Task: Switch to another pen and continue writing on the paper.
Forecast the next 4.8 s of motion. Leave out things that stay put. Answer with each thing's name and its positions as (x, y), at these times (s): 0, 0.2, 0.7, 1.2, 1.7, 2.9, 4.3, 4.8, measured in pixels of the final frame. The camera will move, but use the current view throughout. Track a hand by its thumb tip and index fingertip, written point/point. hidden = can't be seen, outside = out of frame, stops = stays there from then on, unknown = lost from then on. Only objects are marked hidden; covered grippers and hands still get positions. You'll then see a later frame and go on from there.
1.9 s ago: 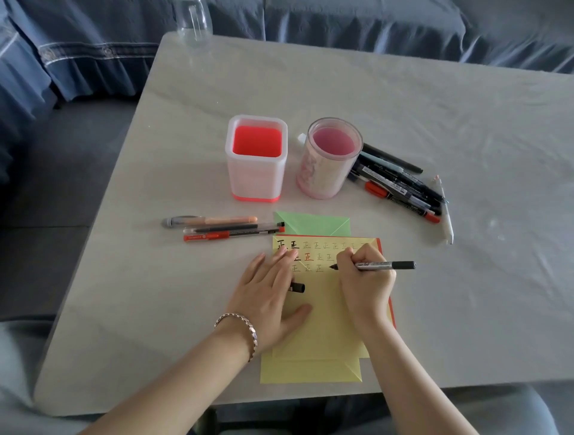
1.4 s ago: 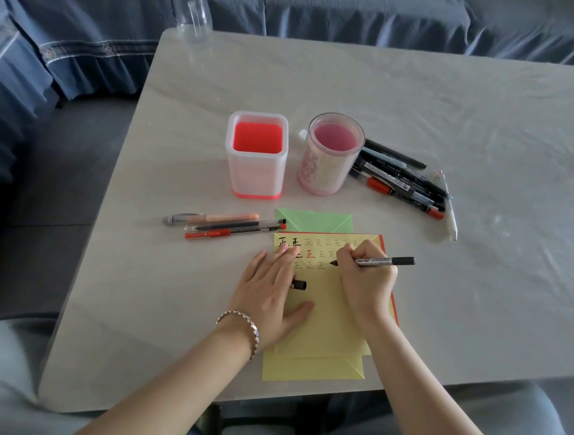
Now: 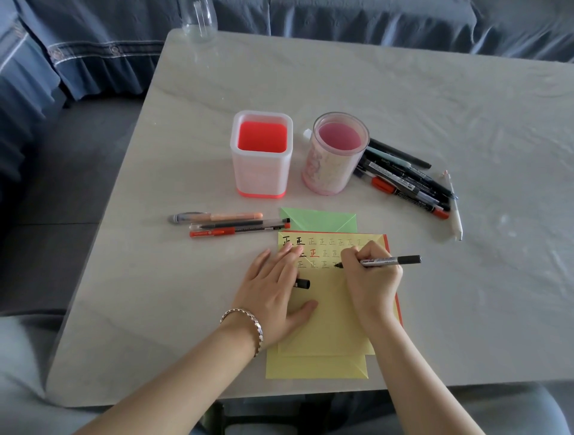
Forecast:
black pen with silver barrel: (378, 262) (382, 263) (388, 264) (390, 275) (416, 283) (415, 289) (232, 203) (232, 203)
slim black pen cap: (302, 283) (303, 283) (303, 284) (293, 275) (299, 283) (359, 287) (208, 201) (208, 201)
red twin-tip marker: (410, 198) (410, 198) (410, 198) hidden hidden hidden (370, 248) (384, 273)
red marker cap: (383, 186) (383, 186) (383, 186) hidden hidden hidden (329, 231) (321, 284)
left hand: (313, 298)/(298, 254) (313, 299)/(298, 252) (313, 300)/(298, 256) (290, 276)/(298, 250) (329, 282)/(320, 267) (385, 285)/(385, 297) (269, 227)/(264, 204) (343, 283)/(350, 294)
right hand: (349, 250)/(359, 269) (352, 252)/(360, 270) (359, 255)/(370, 272) (359, 255)/(356, 259) (388, 266)/(372, 276) (405, 264)/(403, 290) (370, 257)/(372, 255) (342, 254)/(347, 276)

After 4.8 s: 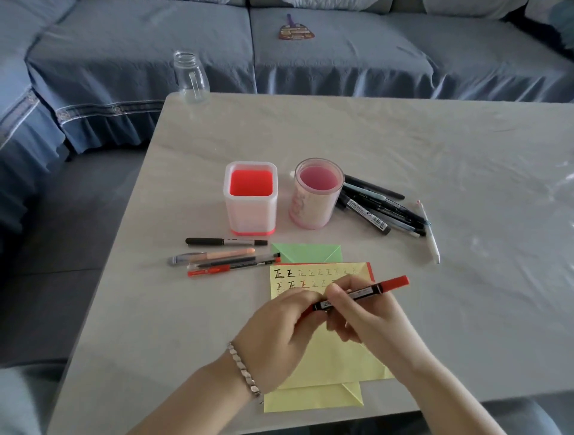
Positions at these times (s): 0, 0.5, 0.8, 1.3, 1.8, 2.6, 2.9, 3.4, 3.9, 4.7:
red twin-tip marker: (354, 295) (358, 310) (385, 299) (406, 301) (392, 285) (378, 284) (376, 284) (378, 283) stops
red marker cap: (307, 310) (304, 330) (287, 297) (257, 300) stops
left hand: (327, 308)/(335, 318) (340, 327)/(349, 338) (307, 298)/(301, 295) (299, 316)/(309, 289) (338, 356)/(336, 319) stops
right hand: (324, 282)/(330, 301) (321, 303)/(342, 325) (352, 279)/(369, 308) (387, 280)/(376, 282) (346, 261)/(358, 281) (346, 274)/(354, 291) (346, 274)/(353, 291) (347, 278)/(356, 293) (348, 277)/(356, 292) (352, 279)/(361, 294)

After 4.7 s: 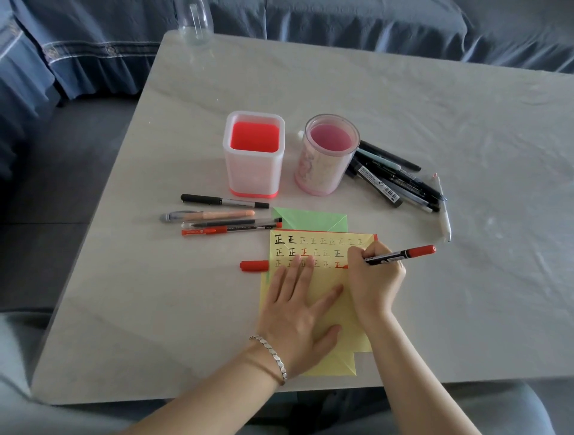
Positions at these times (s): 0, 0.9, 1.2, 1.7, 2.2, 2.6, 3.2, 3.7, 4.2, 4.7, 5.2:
red twin-tip marker: (390, 257) (429, 269) (416, 268) (402, 279) (384, 291) (408, 286) (248, 245) (240, 233) stops
red marker cap: (255, 265) (252, 262) (280, 259) (304, 281) (325, 299) (348, 286) (220, 248) (207, 237) stops
thick black whiteboard marker: (378, 183) (378, 183) (378, 183) (378, 183) (378, 183) (378, 183) (378, 183) (395, 203) (406, 276) (386, 299) (431, 286)
black marker cap with clip: hidden hidden hidden hidden hidden hidden hidden (365, 190) (350, 289) (331, 310) (276, 264)
left hand: (335, 326)/(334, 288) (245, 264)/(247, 259) (282, 267)/(283, 260) (306, 288)/(312, 279) (328, 300)/(339, 300) (352, 286)/(357, 283) (221, 258)/(224, 248) (280, 256)/(277, 227) (372, 289)/(368, 284) (361, 320)/(348, 305) (274, 265)/(283, 246)
right hand: (357, 251)/(366, 267) (380, 238)/(383, 260) (413, 235)/(368, 249) (381, 248)/(349, 273) (360, 262)/(372, 299) (386, 260)/(399, 296) (389, 196)/(395, 182) (412, 211)/(411, 210) (355, 262)/(364, 282) (349, 290)/(368, 307) (402, 262)/(414, 285)

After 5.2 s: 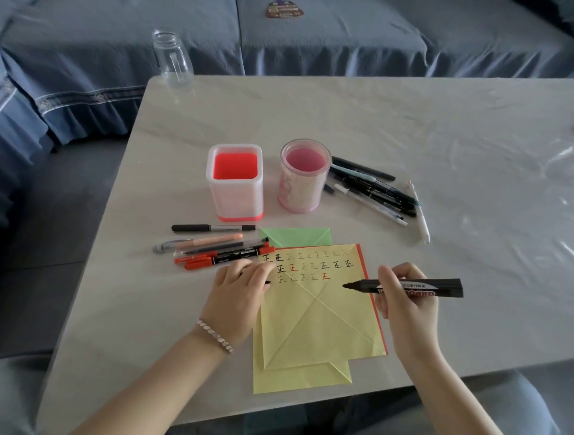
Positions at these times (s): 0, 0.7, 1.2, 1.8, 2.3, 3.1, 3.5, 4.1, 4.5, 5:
thick black whiteboard marker: (405, 287) (384, 264) (377, 264) (374, 263) (375, 263) (376, 264) (380, 266) (384, 265) (388, 266) (376, 261)
black marker cap with clip: (266, 283) (253, 278) (253, 278) (253, 278) (253, 278) (253, 278) (253, 278) (253, 278) (253, 278) (258, 281)
left hand: (264, 284)/(271, 264) (340, 335)/(337, 298) (342, 333)/(335, 295) (342, 333)/(333, 295) (342, 331)/(334, 293) (341, 331)/(334, 293) (342, 331)/(334, 293) (341, 331)/(334, 293) (322, 309)/(323, 282) (251, 300)/(253, 281)
right hand: (380, 267)/(392, 288) (347, 245)/(351, 252) (351, 252)/(357, 271) (348, 252)/(351, 269) (352, 253)/(356, 271) (352, 256)/(356, 273) (354, 258)/(358, 274) (359, 255)/(361, 274) (362, 242)/(365, 254) (341, 242)/(348, 252)

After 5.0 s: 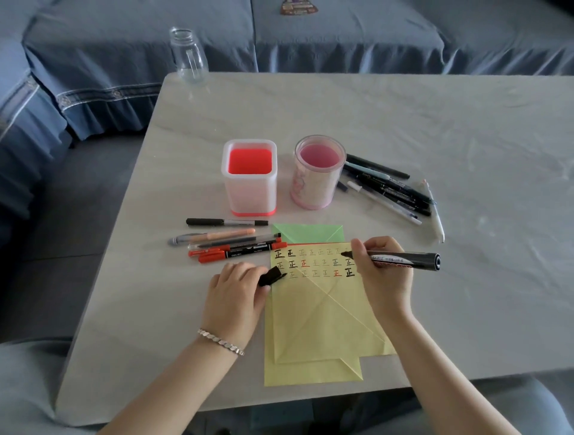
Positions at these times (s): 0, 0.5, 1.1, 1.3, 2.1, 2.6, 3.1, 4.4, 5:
thick black whiteboard marker: (393, 258) (402, 276) (384, 281) (381, 283) (324, 278) (240, 267) stops
black marker cap with clip: (270, 276) (304, 278) (322, 288) (325, 294) (286, 293) (242, 280) (202, 269) stops
clear gel pen with black tip: (393, 206) (393, 206) (393, 206) (393, 206) (393, 206) (393, 206) (390, 211) (438, 263) (417, 259)
left hand: (263, 295)/(265, 276) (299, 296)/(301, 273) (328, 297)/(330, 279) (342, 296)/(349, 289) (310, 290)/(310, 274) (221, 281)/(223, 264) (267, 257)/(272, 252) (344, 303)/(347, 283) (356, 318)/(355, 285)
right hand: (354, 239)/(362, 249) (387, 257)/(353, 265) (379, 263)/(358, 283) (373, 264)/(377, 295) (306, 263)/(307, 284) (397, 216)/(397, 203) (402, 215)/(401, 216) (404, 243)/(387, 245) (377, 241)/(379, 271)

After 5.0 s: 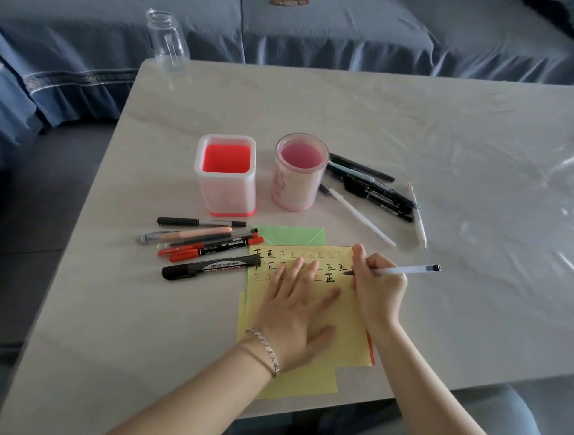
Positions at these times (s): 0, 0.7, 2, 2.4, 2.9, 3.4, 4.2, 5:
clear gel pen with black tip: (395, 270) (384, 278) (380, 278) (394, 278) (408, 295) outside hidden hidden
white pen with dark tip: (359, 215) (359, 215) (359, 215) (359, 215) (359, 215) (359, 215) (359, 215) (371, 208)
left hand: (334, 325)/(334, 290) (333, 325)/(334, 291) (333, 324)/(333, 292) (332, 324)/(332, 292) (330, 326)/(330, 289) (346, 317)/(333, 284) (353, 330)/(350, 300) (322, 313)/(312, 280)
right hand: (358, 245)/(359, 276) (356, 255)/(360, 283) (357, 258)/(365, 288) (370, 262)/(378, 290) (377, 275)/(378, 267) (475, 296)/(478, 282) outside/(552, 411) (384, 233)/(379, 222)

